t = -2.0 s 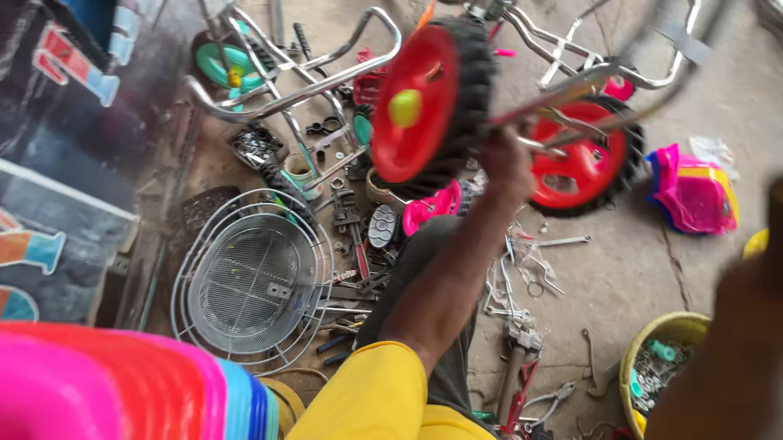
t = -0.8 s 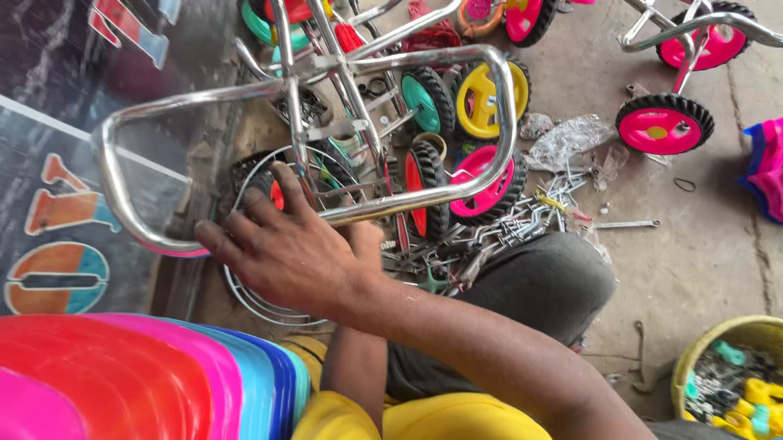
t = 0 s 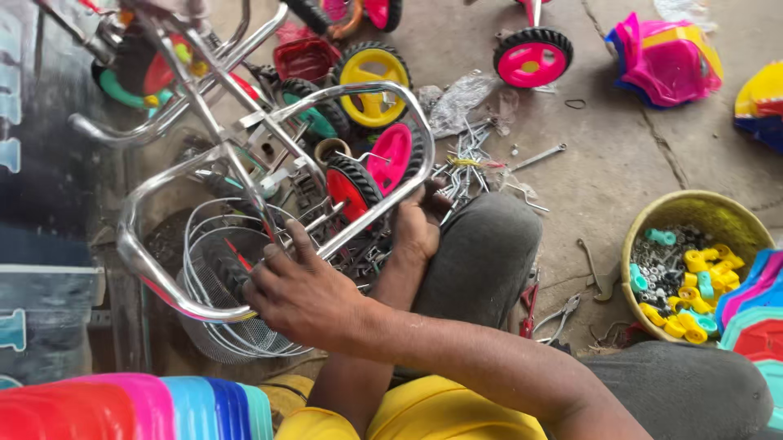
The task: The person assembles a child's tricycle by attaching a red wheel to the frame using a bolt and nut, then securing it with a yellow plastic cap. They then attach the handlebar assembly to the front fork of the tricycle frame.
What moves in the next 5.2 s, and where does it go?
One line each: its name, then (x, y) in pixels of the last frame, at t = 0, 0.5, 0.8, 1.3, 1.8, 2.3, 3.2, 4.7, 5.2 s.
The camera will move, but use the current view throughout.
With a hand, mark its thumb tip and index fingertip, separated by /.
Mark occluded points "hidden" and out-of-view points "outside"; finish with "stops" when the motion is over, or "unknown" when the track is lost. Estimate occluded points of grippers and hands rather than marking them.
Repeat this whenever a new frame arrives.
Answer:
chrome tricycle with red wheels: (251, 153) (271, 139) (259, 144) stops
bare chrome tricycle frame: hidden hidden hidden outside outside outside outside (740, 244) (705, 224)
left hand: (419, 178)/(428, 175) (410, 193)/(419, 185) (478, 208)/(479, 185) (764, 363)/(757, 358) outside outside outside (714, 346)/(699, 348) outside/(776, 168)
right hand: (268, 300)/(247, 278) (278, 288)/(260, 263) (503, 182)/(512, 168) outside outside outside unknown

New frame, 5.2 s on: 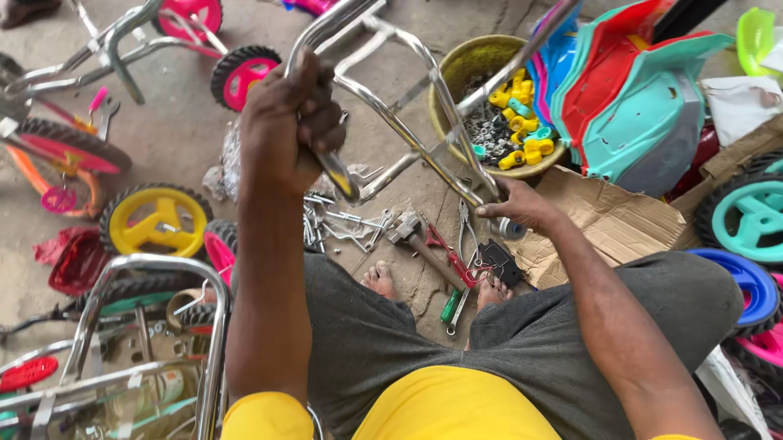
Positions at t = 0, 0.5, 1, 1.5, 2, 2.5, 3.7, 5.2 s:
bare chrome tricycle frame: (404, 98) (386, 158) (354, 133) (329, 119) (340, 126) (360, 125) (364, 169) (364, 169)
left hand: (305, 65)/(323, 77) (332, 161)/(316, 157) (402, 179)/(407, 188) (361, 156)/(366, 160) (350, 168)/(378, 160) (392, 165)/(408, 172) (420, 192)/(411, 183) outside
right hand: (480, 216)/(487, 182) (430, 221)/(429, 214) (404, 168)/(395, 166) (378, 137)/(375, 147) (406, 146)/(393, 157) (460, 168)/(456, 165) (494, 186)/(503, 177) outside

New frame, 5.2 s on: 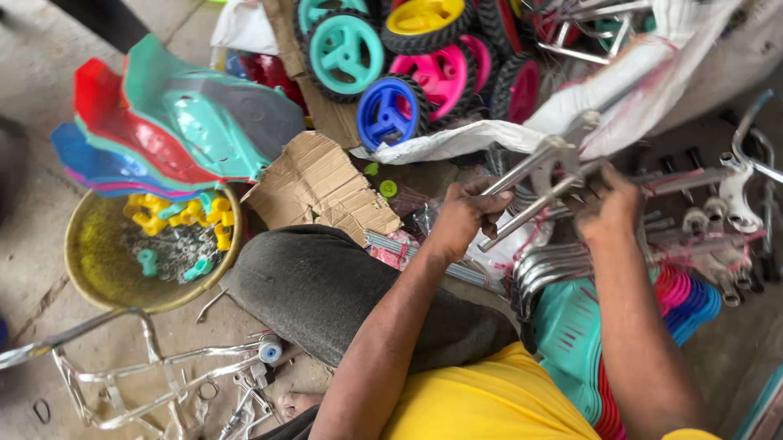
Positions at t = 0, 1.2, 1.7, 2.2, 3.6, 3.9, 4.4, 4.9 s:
bare chrome tricycle frame: (147, 391) (147, 391) (169, 360) (159, 357) outside (34, 427) (67, 396) (67, 396)
chrome handlebar with black grips: (557, 165) (136, 179) (162, 324) (146, 313) (82, 438) (104, 426) (145, 383) (185, 369)
left hand: (507, 195)/(510, 196) (222, 258)/(217, 245) (284, 320)/(263, 332) (273, 323)/(254, 332) outside (114, 437)/(91, 428) (155, 398)/(130, 399) (199, 382)/(180, 391)
right hand: (614, 162)/(596, 155) (158, 118)/(162, 102) (151, 277)/(158, 273) (131, 260)/(147, 256) (68, 404)/(68, 391) (84, 408)/(82, 395) (164, 365)/(132, 351) (197, 361)/(174, 352)

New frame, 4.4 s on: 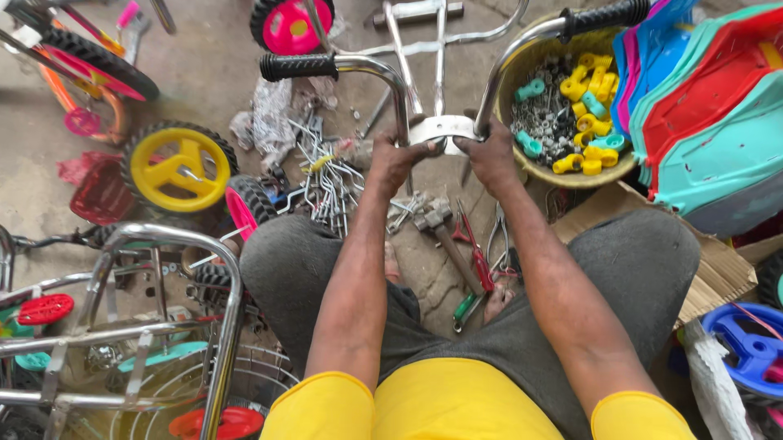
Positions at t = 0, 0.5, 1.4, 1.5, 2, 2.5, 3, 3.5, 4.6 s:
chrome handlebar with black grips: (440, 132) (433, 154) (437, 147) (438, 149) (430, 159) (430, 159) (432, 165) (434, 160) (439, 161)
left hand: (436, 149)/(426, 121) (424, 170)/(412, 151) (422, 174)/(401, 157) (415, 181)/(397, 172) (445, 198)/(444, 198) (371, 178)/(375, 183) (417, 146)/(419, 150) (427, 145)/(435, 148) (436, 147)/(444, 156)
right hand: (456, 146)/(468, 115) (447, 167)/(452, 143) (513, 162)/(513, 147) (542, 153)/(544, 143) (554, 136)/(551, 125) (545, 134)/(549, 127) (551, 139)/(549, 124) (560, 108)/(558, 103) (456, 154)/(465, 143)

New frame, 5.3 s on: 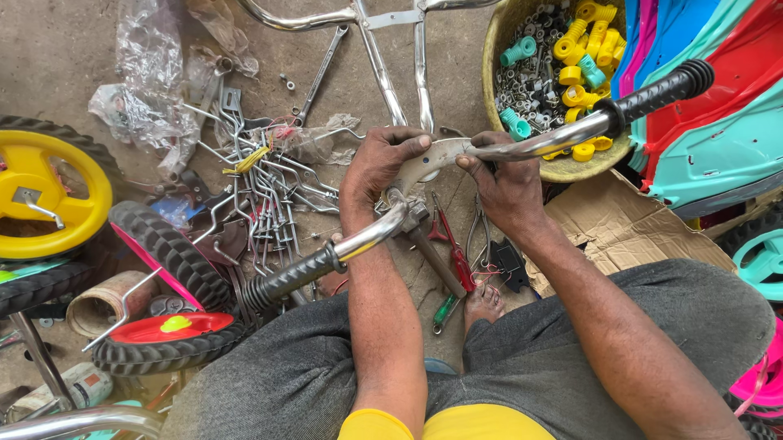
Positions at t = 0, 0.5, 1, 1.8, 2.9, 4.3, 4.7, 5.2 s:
chrome handlebar with black grips: (431, 161) (431, 161) (432, 160) (437, 160) (429, 171) (434, 165) (433, 169) (427, 179)
steel bolt: hidden hidden hidden hidden hidden (470, 196) (440, 171) hidden
left hand: (431, 142)/(428, 139) (425, 141)/(432, 140) (429, 142)/(432, 134) (437, 140)/(438, 127) (437, 142)/(432, 128) (441, 143)/(427, 143) (443, 143)/(432, 144) (439, 144)/(436, 140)
right hand: (459, 160)/(475, 145) (462, 159)/(475, 145) (465, 161)/(473, 146) (466, 159)/(481, 149) (459, 164)/(468, 156) (468, 205)/(464, 184) (451, 190)/(447, 170) (437, 184)/(439, 182)

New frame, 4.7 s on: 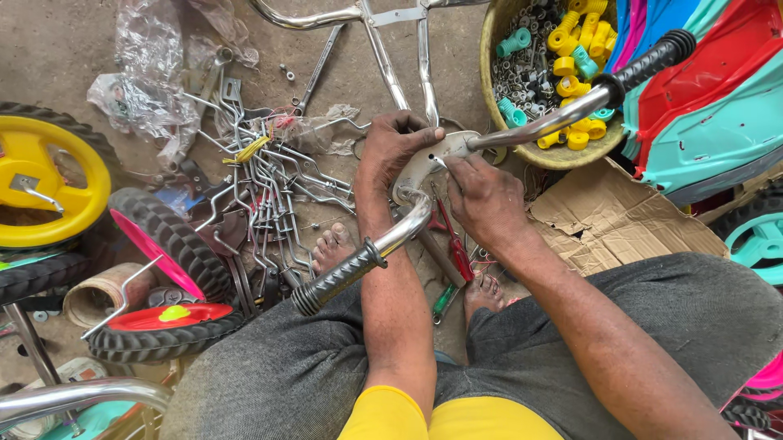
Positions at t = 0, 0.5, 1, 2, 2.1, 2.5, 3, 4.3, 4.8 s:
metal pliers: hidden hidden hidden hidden hidden (480, 194) (482, 217) (465, 164) (483, 141)
left hand: (441, 133)/(430, 134) (437, 135)/(434, 131) (429, 123)/(430, 113) (429, 120)/(433, 126) (430, 123)/(432, 129) (435, 129)/(435, 132) (431, 126)/(436, 148) (429, 120)/(441, 129) (425, 134)/(439, 146)
right hand: (450, 178)/(447, 158) (436, 173)/(438, 172) (418, 170)/(413, 160) (436, 157)/(440, 151) (440, 156)/(445, 151) (470, 203)/(492, 194) (481, 198)/(476, 194) (480, 203)/(466, 135) (480, 201)/(475, 146)

